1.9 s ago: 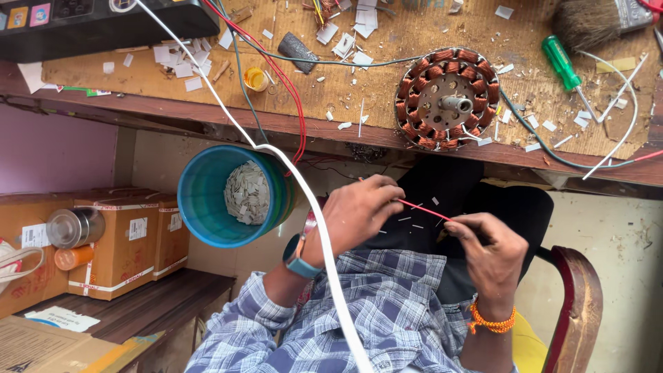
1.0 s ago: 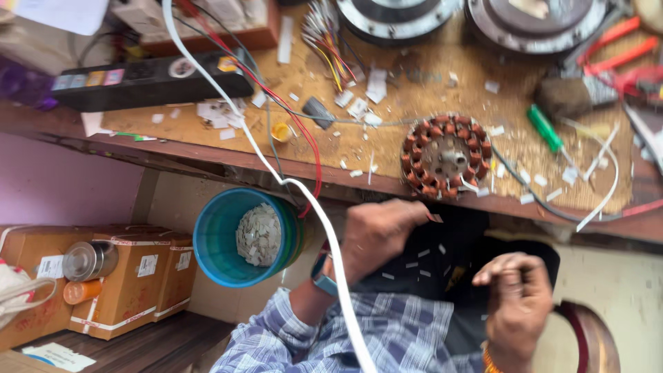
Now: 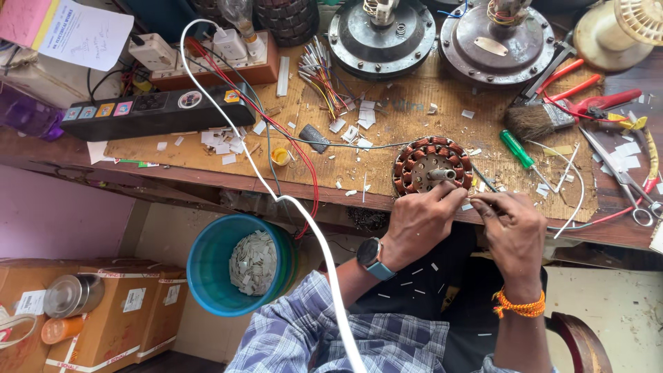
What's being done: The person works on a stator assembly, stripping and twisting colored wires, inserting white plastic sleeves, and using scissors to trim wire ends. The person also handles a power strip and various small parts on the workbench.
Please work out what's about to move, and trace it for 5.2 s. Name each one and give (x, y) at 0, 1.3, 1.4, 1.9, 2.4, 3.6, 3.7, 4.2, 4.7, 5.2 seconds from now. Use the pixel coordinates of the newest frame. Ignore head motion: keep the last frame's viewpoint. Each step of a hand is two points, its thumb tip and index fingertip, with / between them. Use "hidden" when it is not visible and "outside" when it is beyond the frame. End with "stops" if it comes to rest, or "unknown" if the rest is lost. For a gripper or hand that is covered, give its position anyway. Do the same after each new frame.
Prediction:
copper-wound stator: (433, 171) (445, 164) (443, 164) (444, 163) (439, 159) (452, 160) stops
left hand: (455, 205)/(462, 194) (459, 202)/(469, 192) (460, 202)/(469, 192) (462, 205)/(469, 194) (455, 204)/(467, 194) (467, 206)/(473, 197) (470, 207)/(473, 196) (472, 200)/(473, 192) (472, 203)/(473, 190) (473, 207)/(475, 197)
right hand: (474, 206)/(477, 196) (484, 200)/(485, 198) (481, 200)/(483, 199) (475, 189)/(484, 187) (473, 206)/(480, 201) (480, 189)/(488, 187) (483, 192)/(492, 190) (502, 228)/(519, 209) (481, 203)/(484, 193) (482, 210)/(488, 206)

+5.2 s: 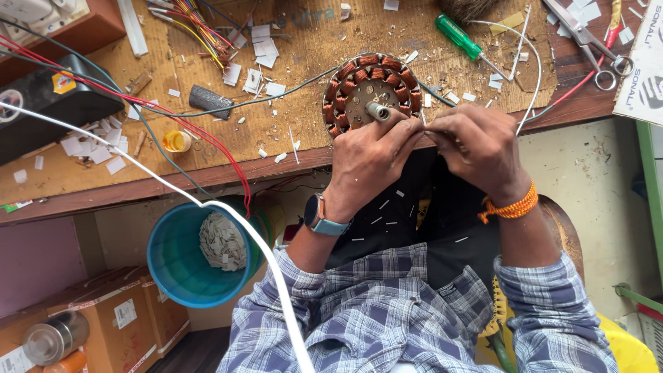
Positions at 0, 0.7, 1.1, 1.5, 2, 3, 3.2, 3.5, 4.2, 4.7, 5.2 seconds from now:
copper-wound stator: (372, 97) (368, 97) (366, 97) (367, 100) (368, 98) (367, 104) stops
left hand: (418, 135)/(418, 122) (403, 121)/(402, 111) (406, 123)/(404, 114) (409, 126)/(404, 116) (407, 122)/(402, 112) (412, 130)/(409, 116) (408, 133)/(410, 117) (410, 132)/(407, 118) (409, 130)/(404, 121) (402, 130)/(397, 121) (396, 139)/(406, 121)
right hand: (429, 131)/(435, 126) (434, 118)/(422, 106) (423, 118)/(419, 111) (425, 116)/(422, 113) (434, 117)/(421, 109) (430, 117)/(445, 91) (451, 104)/(453, 55) (423, 116)/(479, 35) (426, 111)/(441, 84) (426, 121)/(415, 119) (424, 127)/(427, 124)

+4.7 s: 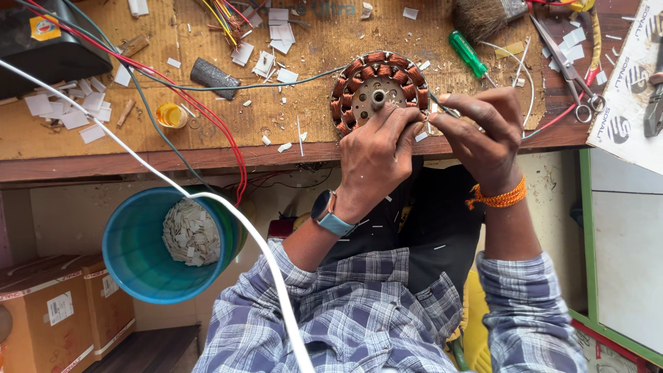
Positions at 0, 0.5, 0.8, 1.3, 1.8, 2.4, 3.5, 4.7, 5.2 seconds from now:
left hand: (419, 125)/(417, 115) (409, 134)/(425, 116) (410, 134)/(422, 115) (407, 139)/(422, 115) (408, 136)/(420, 118) (409, 134)/(423, 113) (419, 131)/(425, 114) (420, 130)/(423, 124) (425, 140)/(423, 127)
right hand: (437, 121)/(431, 116) (434, 125)/(437, 124) (433, 142)/(452, 101) (436, 131)/(438, 121) (436, 131)/(428, 122) (430, 131)/(436, 116) (435, 125)/(430, 139) (448, 136)/(433, 122) (472, 132)/(444, 152)

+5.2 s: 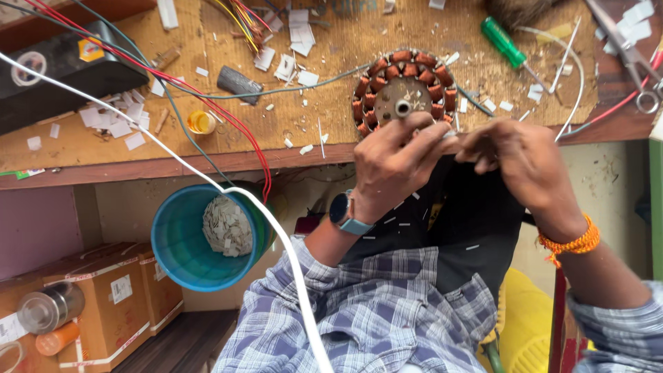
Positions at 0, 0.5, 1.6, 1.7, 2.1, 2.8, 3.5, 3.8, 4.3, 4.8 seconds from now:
copper-wound stator: (404, 98) (410, 100) (410, 100) (410, 100) (410, 100) (410, 100) (410, 100) (410, 100) (418, 90) (413, 96)
short yellow lead wire: hidden (406, 177) (412, 196) (411, 195) (410, 203) (345, 112) (359, 137) (427, 149) hidden hidden
left hand: (448, 139)/(444, 125) (363, 186)/(362, 184) (375, 190)/(379, 180) (379, 194)/(382, 183) (400, 219)/(399, 197) (343, 113)/(346, 109) (354, 118)/(355, 113) (430, 157)/(449, 144) (422, 139)/(444, 122) (437, 136)/(450, 118)
right hand: (503, 128)/(472, 150) (416, 189)/(421, 172) (442, 208)/(450, 186) (437, 202)/(433, 195) (427, 207)/(426, 198) (426, 138)/(418, 119) (447, 140)/(452, 139) (459, 145)/(461, 144) (479, 149)/(479, 150) (479, 149)/(471, 146)

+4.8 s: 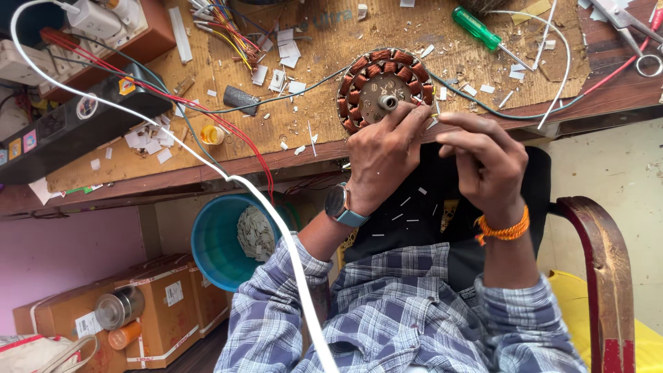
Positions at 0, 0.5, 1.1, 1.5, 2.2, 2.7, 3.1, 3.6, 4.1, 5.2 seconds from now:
copper-wound stator: (385, 93) (386, 93) (386, 90) (388, 92) (394, 88) (394, 90) (395, 90) (396, 91) (396, 93) (401, 91)
left hand: (420, 128)/(427, 109) (426, 124)/(434, 105) (418, 127)/(434, 106) (423, 124)/(433, 110) (426, 129)/(431, 113) (424, 134)/(427, 119) (422, 139)/(429, 121) (422, 141)/(429, 122) (432, 135)/(429, 123) (435, 131)/(435, 120)
right hand: (456, 134)/(444, 132) (459, 117)/(463, 110) (467, 119)/(475, 116) (450, 93)/(459, 89) (438, 128)/(445, 123) (443, 137)/(448, 133) (442, 132)/(448, 130) (456, 110)/(460, 111) (437, 138)/(445, 132) (443, 128)/(451, 126)

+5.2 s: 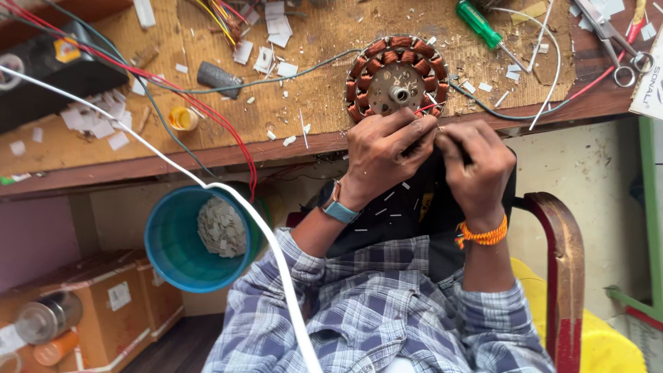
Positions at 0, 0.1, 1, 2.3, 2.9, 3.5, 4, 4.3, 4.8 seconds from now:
right hand: (440, 127)/(448, 126) (443, 132)/(451, 131) (443, 116)/(452, 114) (463, 101)/(453, 103) (448, 95)/(441, 103) (451, 118)/(447, 109) (447, 117)/(442, 114) (446, 125)/(443, 119) (454, 112)/(455, 113)

